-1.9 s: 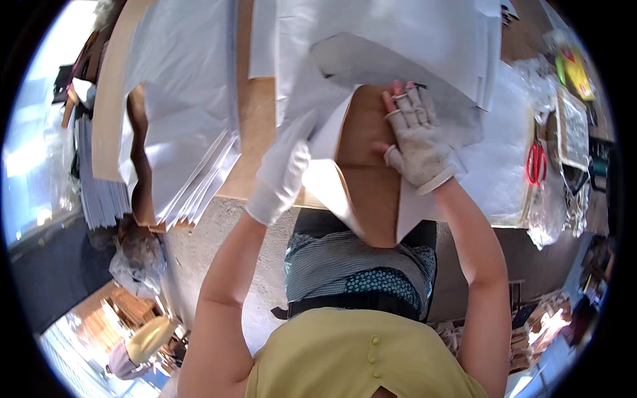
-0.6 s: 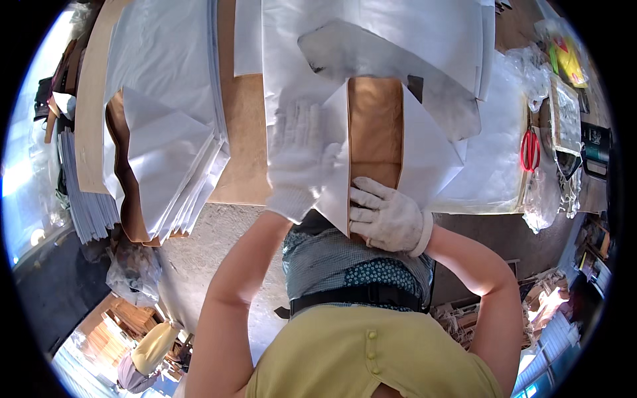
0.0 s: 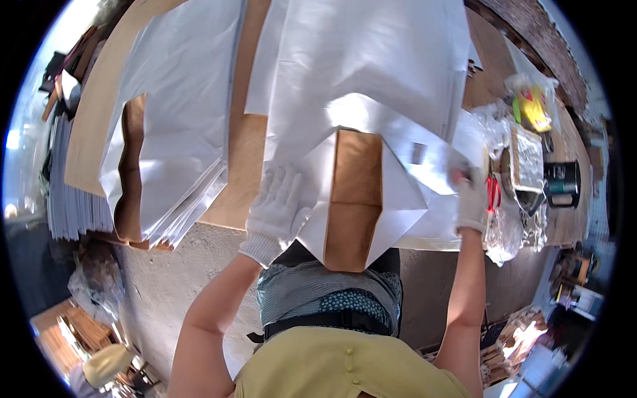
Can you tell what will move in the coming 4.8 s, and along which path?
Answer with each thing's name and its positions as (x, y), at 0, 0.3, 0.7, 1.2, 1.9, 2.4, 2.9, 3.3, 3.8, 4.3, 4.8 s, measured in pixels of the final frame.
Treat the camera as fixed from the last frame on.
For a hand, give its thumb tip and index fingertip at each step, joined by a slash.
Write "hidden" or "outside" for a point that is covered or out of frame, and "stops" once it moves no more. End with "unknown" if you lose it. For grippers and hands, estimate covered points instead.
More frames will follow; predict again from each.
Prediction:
white paper bag with brown lining: (363, 114) (348, 132) (348, 132) (348, 132) (360, 149) (357, 140) (356, 138) (354, 138) (350, 106) (209, 83) (174, 97)
flat metal folding template: (400, 141) (377, 206) (346, 205) (341, 204) (342, 197) (344, 195) (341, 202) (348, 203) (342, 203) (418, 68) (407, 73)
left hand: (308, 208)/(296, 173) (289, 211)/(285, 185) (276, 217)/(277, 204) (300, 237)/(307, 225) (313, 227)/(312, 205) (325, 193)/(326, 179) (338, 219)/(343, 207) (338, 190)/(339, 168) (246, 203)/(258, 197) (100, 146)/(108, 148) (112, 162)/(111, 174)
right hand: (458, 177)/(463, 169) (452, 209)/(451, 197) (417, 204)/(423, 195) (409, 190)/(408, 174) (398, 228)/(400, 205) (396, 219)/(397, 173) (375, 205)/(371, 183) (349, 189)/(347, 165) (406, 220)/(415, 191) (478, 128)/(477, 121) (441, 146)/(449, 134)

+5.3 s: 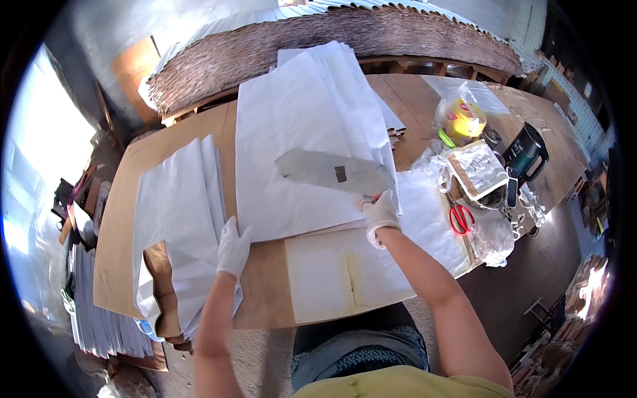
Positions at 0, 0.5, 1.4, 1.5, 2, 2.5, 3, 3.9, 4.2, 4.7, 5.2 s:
flat metal folding template: (333, 172) (324, 177) (311, 180) (308, 182) (348, 274) (338, 183) (322, 188) stops
white paper bag with brown lining: (299, 149) (306, 150) (315, 143) (313, 144) (331, 207) (337, 232) (328, 243) (324, 249) (312, 244) (307, 232) (317, 221)
stack of flat white paper bags: (314, 149) (317, 154) (323, 151) (321, 153) (333, 221) (342, 243) (349, 314) stops
left hand: (249, 228)/(233, 216) (244, 213)/(238, 218) (245, 203)/(244, 205) (244, 201)/(244, 204) (276, 288)/(269, 290) (288, 293)/(277, 296) (285, 311)/(285, 299) (279, 312)/(284, 301) (276, 314)/(279, 304) (283, 308)/(281, 306) (281, 277)/(276, 293)
right hand: (361, 201)/(377, 199) (367, 190)/(378, 182) (350, 186)/(364, 177) (349, 184)/(363, 175) (404, 275)/(414, 262) (400, 191)/(404, 194) (427, 281)/(421, 271) (416, 281)/(407, 276) (415, 279)/(414, 272) (417, 265)/(414, 264) (403, 235)/(407, 237)

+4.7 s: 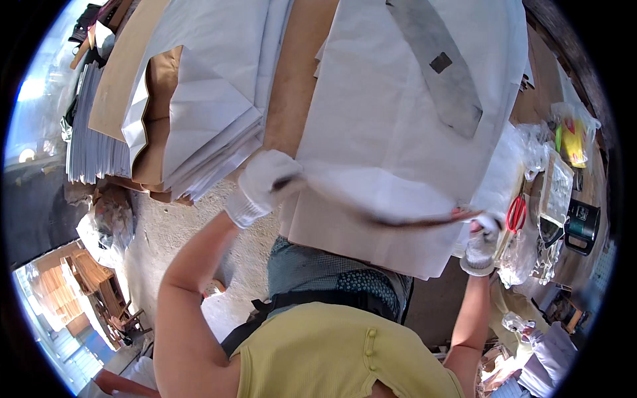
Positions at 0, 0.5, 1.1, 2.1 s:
left hand: (302, 181)/(301, 177) (315, 135)/(299, 151) (351, 149)/(357, 137) (366, 161)/(365, 134)
right hand: (465, 223)/(462, 218) (468, 176)/(468, 180) (466, 182)/(468, 184) (424, 171)/(440, 147)

